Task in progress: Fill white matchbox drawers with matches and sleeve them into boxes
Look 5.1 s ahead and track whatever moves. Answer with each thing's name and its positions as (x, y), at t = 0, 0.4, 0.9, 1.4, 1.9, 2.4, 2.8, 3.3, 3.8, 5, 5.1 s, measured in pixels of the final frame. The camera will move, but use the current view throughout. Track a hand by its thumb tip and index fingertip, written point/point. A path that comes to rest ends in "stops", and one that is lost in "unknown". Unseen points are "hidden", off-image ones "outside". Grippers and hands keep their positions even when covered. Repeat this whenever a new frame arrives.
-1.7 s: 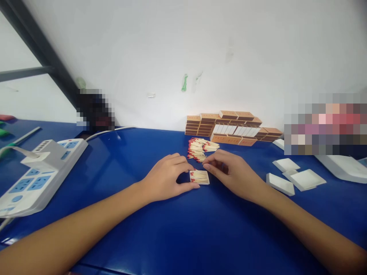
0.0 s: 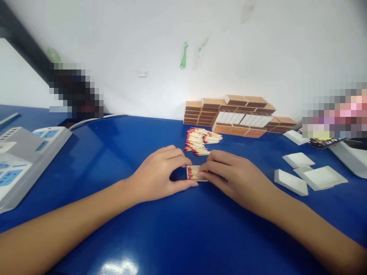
small bunch of red-tipped matches: hidden hidden hidden (201, 159) (202, 160) (203, 158) (198, 170) (197, 170) (197, 169) hidden hidden
right hand: (202, 174)/(201, 174) (203, 173)/(199, 173) (209, 156)/(205, 149) (207, 158)/(209, 161) (206, 159)/(208, 161) (208, 157)/(211, 160) (201, 169)/(204, 170) (205, 169)/(202, 172) (206, 166)/(205, 169) (209, 154)/(211, 157) (212, 153)/(213, 157)

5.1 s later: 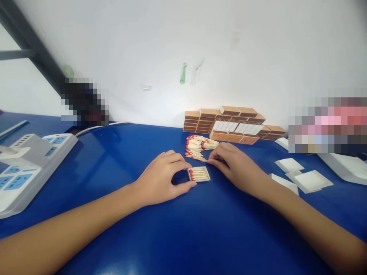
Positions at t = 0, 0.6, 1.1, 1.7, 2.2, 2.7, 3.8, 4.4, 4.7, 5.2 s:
small bunch of red-tipped matches: (202, 160) (196, 172) hidden hidden hidden hidden hidden hidden hidden hidden
small bunch of red-tipped matches: hidden hidden hidden (195, 159) (199, 161) (198, 170) hidden hidden hidden hidden
right hand: (211, 159)/(212, 163) (203, 171)/(203, 174) (206, 163)/(202, 162) (201, 159)/(206, 162) (206, 159)/(208, 163) (207, 168)/(208, 168) (208, 162)/(209, 165) (205, 173)/(206, 178) (203, 174)/(203, 178) (201, 160)/(201, 160)

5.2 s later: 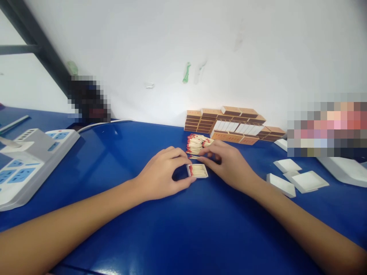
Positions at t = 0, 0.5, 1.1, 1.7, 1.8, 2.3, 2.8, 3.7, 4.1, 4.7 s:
small bunch of red-tipped matches: (194, 157) (201, 160) (198, 169) hidden hidden hidden hidden hidden hidden hidden
right hand: (202, 158)/(201, 158) (207, 158)/(209, 162) (203, 167)/(202, 168) (200, 171)/(198, 172) (201, 170)/(197, 170) (201, 171)/(195, 171) (207, 173)/(195, 172) (284, 128)/(277, 125) (291, 129)/(289, 134) unknown

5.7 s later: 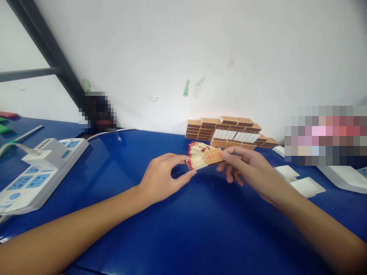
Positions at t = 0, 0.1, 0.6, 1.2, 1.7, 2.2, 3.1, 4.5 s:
brown matchbox sleeve: (213, 156) (213, 157) (201, 167) (191, 140) (195, 117) stops
white matchbox drawer: (280, 191) (280, 191) (280, 191) (280, 191) (280, 191) (280, 191) (202, 182) (198, 180)
left hand: (193, 171)/(192, 159) (193, 172)/(192, 161) (202, 185)/(195, 163) (188, 151)/(184, 140) (190, 121)/(190, 117) (185, 143)/(187, 140) (200, 202)/(196, 174) (192, 188)/(193, 176)
right hand: (220, 152)/(221, 161) (219, 153)/(218, 156) (210, 161)/(197, 156) (215, 162)/(210, 149) (227, 153)/(229, 152) (273, 145)/(277, 150) (202, 185)/(199, 174) (213, 156)/(215, 158)

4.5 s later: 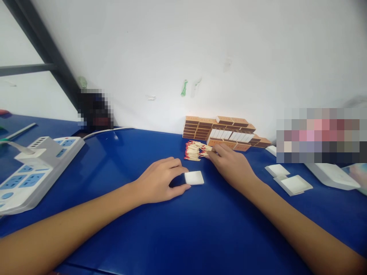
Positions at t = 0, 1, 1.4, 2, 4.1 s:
small bunch of red-tipped matches: (206, 147) (192, 179) (192, 180) (193, 184) hidden
right hand: (209, 155)/(211, 158) (200, 177)/(196, 175) (203, 177)/(199, 181) (195, 183)/(192, 182) (303, 133)/(307, 124)

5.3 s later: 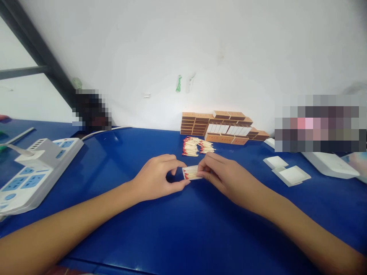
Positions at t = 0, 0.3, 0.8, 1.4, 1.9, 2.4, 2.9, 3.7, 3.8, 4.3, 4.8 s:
small bunch of red-tipped matches: hidden hidden (205, 152) (205, 154) (204, 157) (204, 161) (206, 159) (202, 164) (202, 164) (193, 175) (193, 175)
right hand: (202, 171)/(203, 175) (205, 160)/(205, 162) (208, 153)/(210, 154) (207, 154)/(211, 156) (206, 158)/(209, 158) (207, 160)/(210, 163) (208, 158)/(212, 160) (207, 161)/(210, 166) (206, 162)/(209, 166) (197, 173)/(197, 172) (200, 176)/(197, 177)

